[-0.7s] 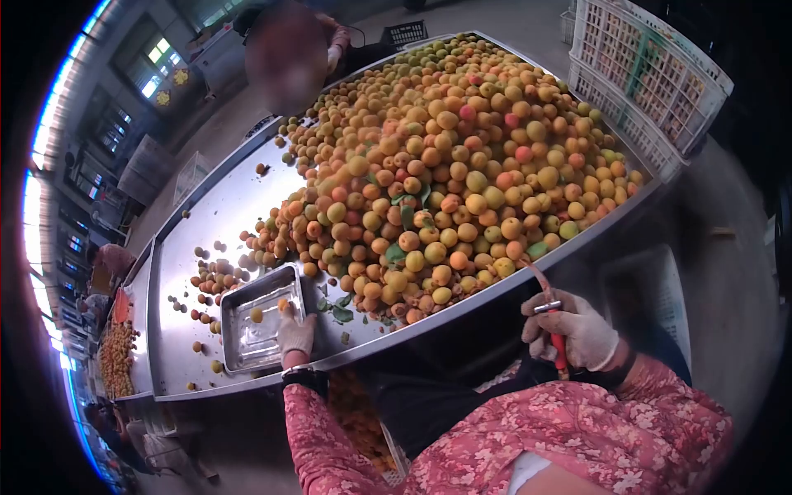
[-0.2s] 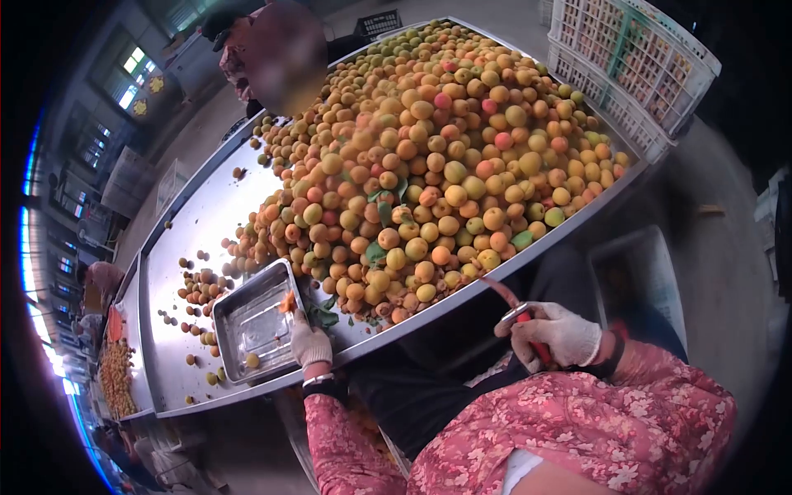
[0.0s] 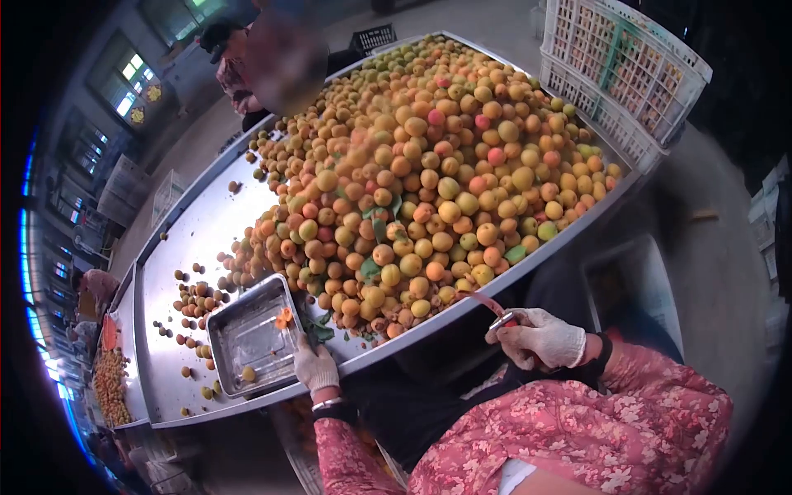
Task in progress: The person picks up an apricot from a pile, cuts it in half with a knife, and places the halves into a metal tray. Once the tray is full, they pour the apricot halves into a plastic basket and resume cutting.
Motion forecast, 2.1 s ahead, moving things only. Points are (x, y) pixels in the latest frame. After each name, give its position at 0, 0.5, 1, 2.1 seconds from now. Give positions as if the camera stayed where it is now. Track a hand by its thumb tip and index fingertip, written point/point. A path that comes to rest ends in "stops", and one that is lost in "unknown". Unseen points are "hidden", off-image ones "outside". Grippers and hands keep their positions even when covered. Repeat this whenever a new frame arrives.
red-handled knife: (505, 318) (507, 250) (491, 262) (489, 136)
left hand: (319, 348)/(303, 337) (317, 345)/(307, 341) (320, 344)/(313, 344) (406, 268)/(405, 255)
right hand: (501, 334)/(494, 341) (500, 258)/(510, 248) (497, 270)/(498, 258) (484, 151)/(494, 139)

